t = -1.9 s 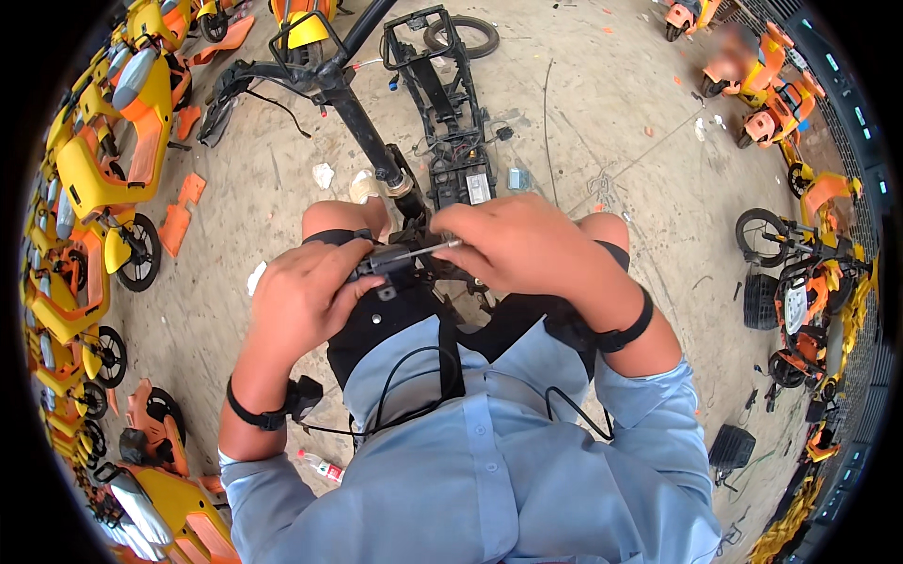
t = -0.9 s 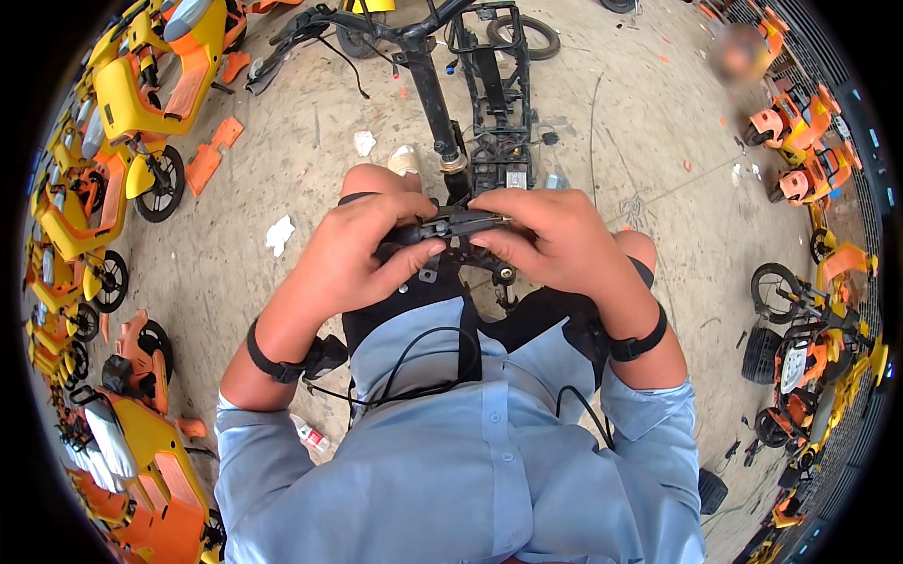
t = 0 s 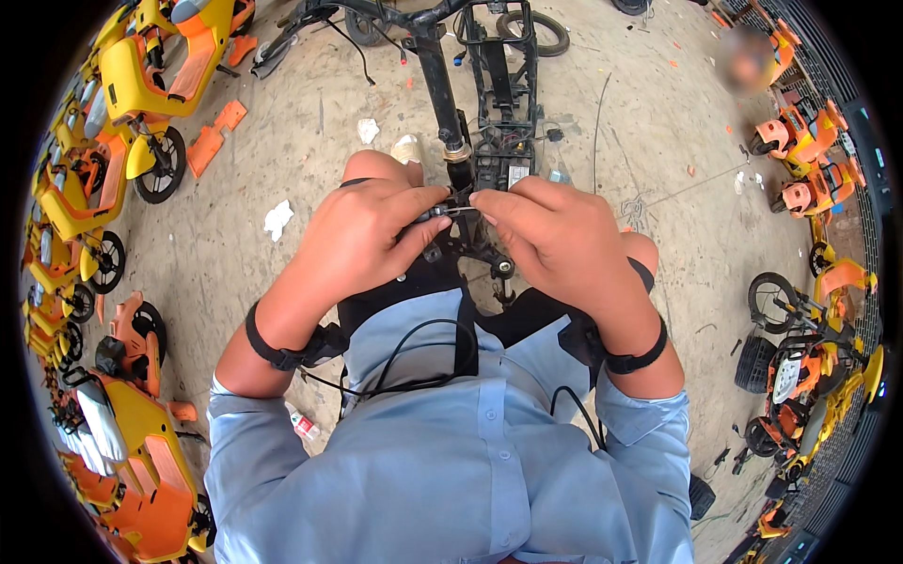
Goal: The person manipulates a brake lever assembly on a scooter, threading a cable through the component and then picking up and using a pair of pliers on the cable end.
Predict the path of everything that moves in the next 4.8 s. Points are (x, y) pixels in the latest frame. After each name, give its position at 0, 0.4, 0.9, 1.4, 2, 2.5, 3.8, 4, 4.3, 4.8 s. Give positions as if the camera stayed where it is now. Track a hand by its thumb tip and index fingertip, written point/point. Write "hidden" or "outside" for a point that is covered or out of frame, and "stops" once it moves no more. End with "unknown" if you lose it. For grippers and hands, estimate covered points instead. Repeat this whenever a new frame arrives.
black brake lever assembly: (440, 211) (447, 198) (450, 167) (437, 162) (448, 171) (540, 135) (628, 141) stops
long black brake cable: (594, 155) (598, 157) (618, 161) (628, 178) (625, 182) (626, 148) (666, 157) (595, 162) (593, 170) (595, 200)
left hand: (437, 226)/(439, 197) (430, 218)/(437, 187) (456, 174)/(452, 163) (446, 146)/(446, 162) (449, 155)/(458, 177) (458, 160)/(473, 167) (534, 79)/(543, 93) (479, 82)/(495, 93) (457, 128)/(461, 138) (495, 180)/(493, 175)
right hand: (501, 224)/(491, 210) (511, 217)/(485, 197) (524, 180)/(521, 162) (507, 208)/(524, 165) (507, 202)/(520, 168) (567, 163)/(588, 152) (572, 161)/(576, 133) (615, 174)/(621, 162) (632, 186)/(636, 194) (625, 199)/(634, 198)

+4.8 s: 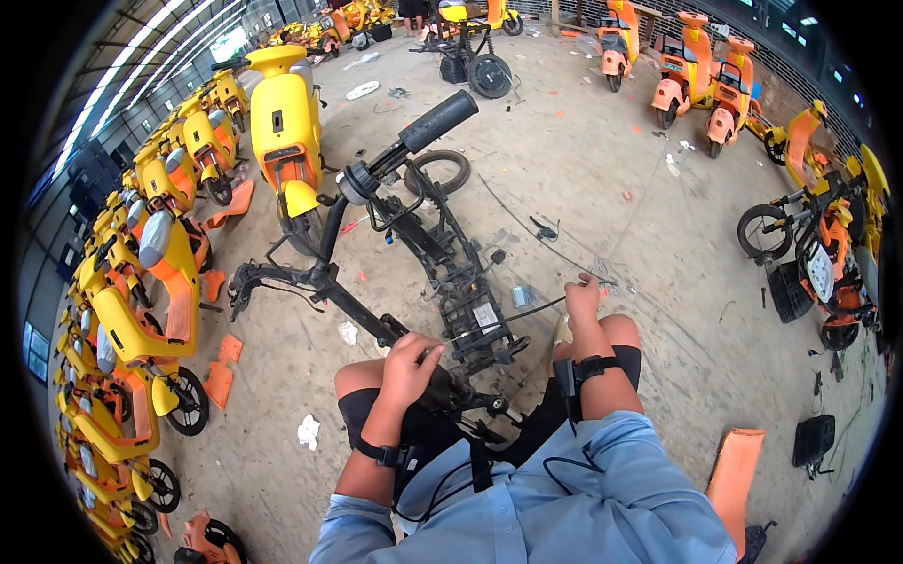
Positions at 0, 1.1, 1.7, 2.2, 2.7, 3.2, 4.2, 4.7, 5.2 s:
long black brake cable: (536, 309) (530, 316) (555, 291) (556, 296) (550, 295) (564, 301) (508, 344) (566, 287) (580, 342)
left hand: (440, 351)/(437, 348) (439, 348)/(434, 345) (448, 359)/(437, 358) (436, 351)/(426, 356) (441, 357)/(423, 361) (439, 350)/(422, 359) (419, 345)/(420, 340) (399, 333)/(400, 327) (435, 340)/(435, 334)
right hand: (569, 282)/(577, 275) (570, 281)/(571, 275) (572, 258)/(585, 238) (544, 325)/(545, 329) (563, 265)/(570, 250) (545, 314)/(541, 309) (532, 324)/(531, 319) (523, 292)/(528, 301) (587, 290)/(593, 279)

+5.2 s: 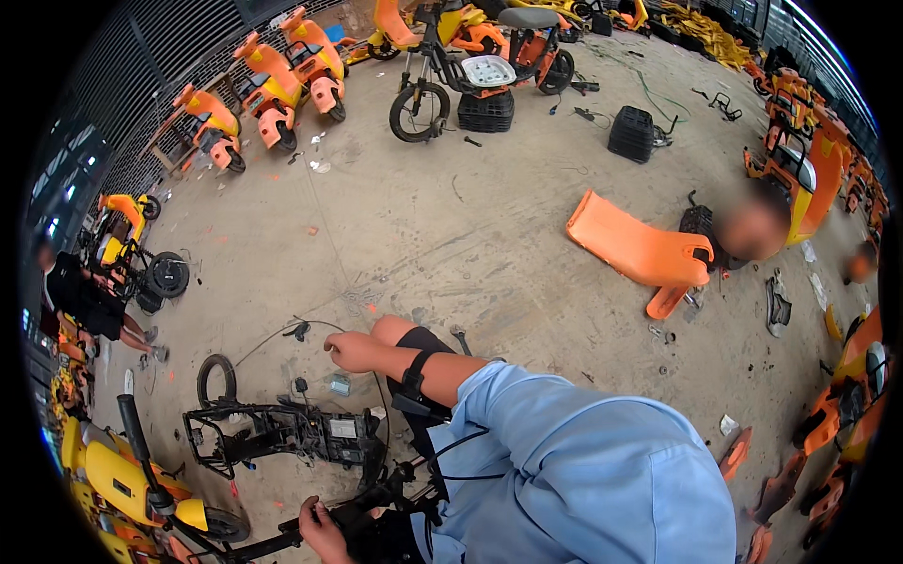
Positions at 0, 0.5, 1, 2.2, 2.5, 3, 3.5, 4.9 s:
long black brake cable: (375, 378) (339, 347) (338, 377) (314, 376) (309, 367) (310, 364) (312, 372) (301, 371)
left hand: (316, 501)/(313, 497) (327, 506)/(325, 501) (328, 497)/(325, 491) (328, 500)/(324, 495) (333, 503)/(328, 499) (338, 503)/(334, 501) (331, 503)/(326, 499) (320, 501)/(315, 496)
right hand: (331, 350)/(327, 338) (531, 92)/(542, 90) (255, 370)/(157, 237) (230, 304)/(153, 152) (206, 299)/(135, 129) (176, 275)/(128, 109) (165, 334)/(93, 164) (356, 499)/(359, 495)

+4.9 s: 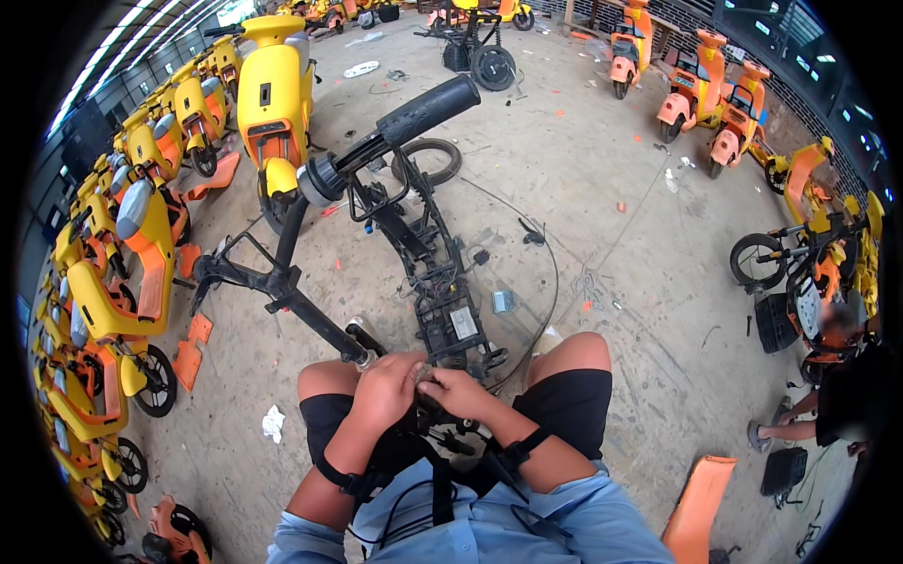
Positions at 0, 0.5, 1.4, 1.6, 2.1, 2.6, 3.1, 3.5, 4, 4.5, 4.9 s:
long black brake cable: (555, 293) (559, 297) (582, 303) (584, 302) (594, 303) (602, 316) (604, 317) (605, 317) (608, 320) (605, 313) (603, 311)
left hand: (416, 365)/(419, 356) (406, 356)/(407, 349) (422, 375)/(421, 336) (423, 376)/(414, 327) (420, 374)/(420, 340) (412, 360)/(413, 359) (409, 360)/(409, 356) (412, 363)/(411, 357) (417, 363)/(417, 360) (408, 361)/(408, 364) (401, 360)/(400, 365)
right hand: (421, 388)/(424, 387) (434, 370)/(433, 358) (443, 362)/(444, 351) (436, 369)/(435, 357) (437, 370)/(435, 357) (430, 372)/(431, 361) (435, 357)/(440, 349) (491, 314)/(490, 304) (716, 416)/(707, 410) (635, 476)/(633, 476) (627, 444)/(623, 443)

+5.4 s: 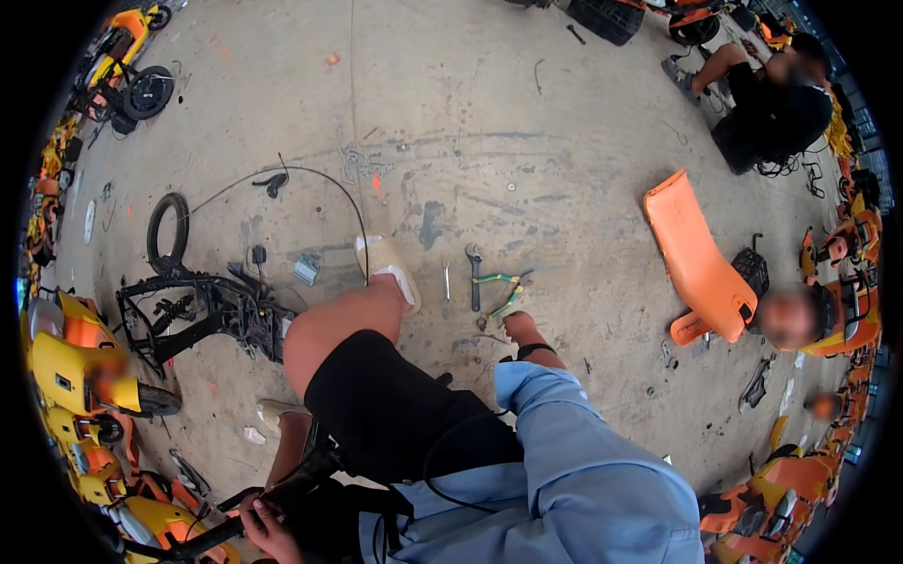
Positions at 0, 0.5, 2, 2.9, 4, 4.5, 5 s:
long black brake cable: (354, 204) (357, 199) (324, 447) (233, 390) stops
green and yellow pliers: (505, 289) (505, 289) (249, 358) (303, 438) (306, 452) (306, 453) (294, 460)
left hand: (255, 499)/(259, 495) (256, 501)/(259, 502) (268, 476)/(268, 469) (249, 491)/(243, 482) (256, 494)/(249, 486) (255, 496)/(247, 487) (257, 491)/(235, 482)
right hand: (503, 318)/(504, 323) (491, 315)/(500, 312) (294, 389)/(248, 340) (349, 411)/(293, 403) (345, 427)/(292, 418) (348, 434)/(294, 420) (330, 451)/(282, 429)

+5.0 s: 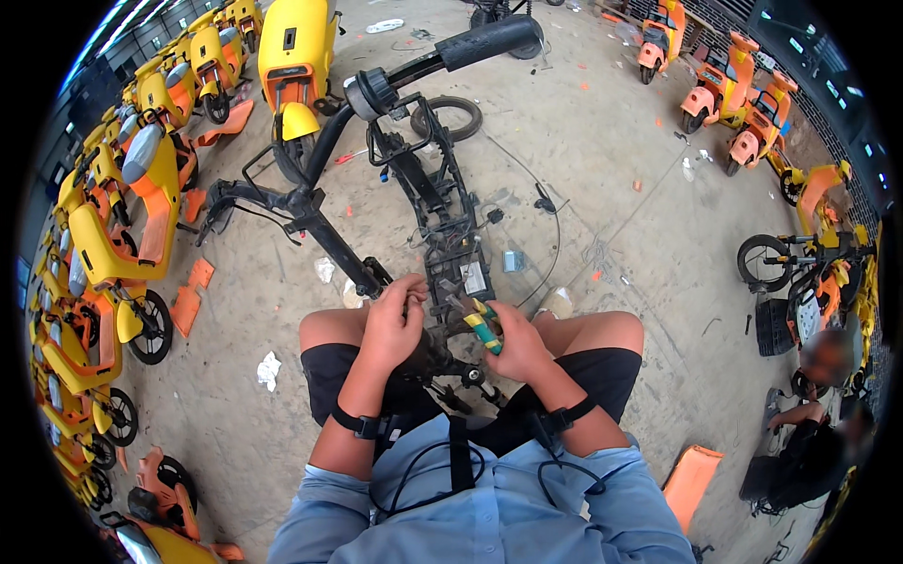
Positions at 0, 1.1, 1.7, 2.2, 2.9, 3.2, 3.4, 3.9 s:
green and yellow pliers: (478, 323) (493, 296) (498, 294) (498, 297) (508, 293) (494, 302) (502, 299) (528, 276)
left hand: (421, 299)/(419, 274) (437, 311)/(437, 294) (439, 316)/(436, 301) (443, 320)/(443, 304) (447, 320)/(445, 304) (445, 320)/(443, 303) (446, 320)/(445, 305) (436, 310)/(434, 307)
right hand: (488, 348)/(491, 303) (491, 333)/(496, 273) (504, 324)/(511, 264) (503, 323)/(506, 275) (511, 319)/(512, 279) (510, 324)/(503, 283) (511, 323)/(510, 281) (519, 320)/(523, 271)

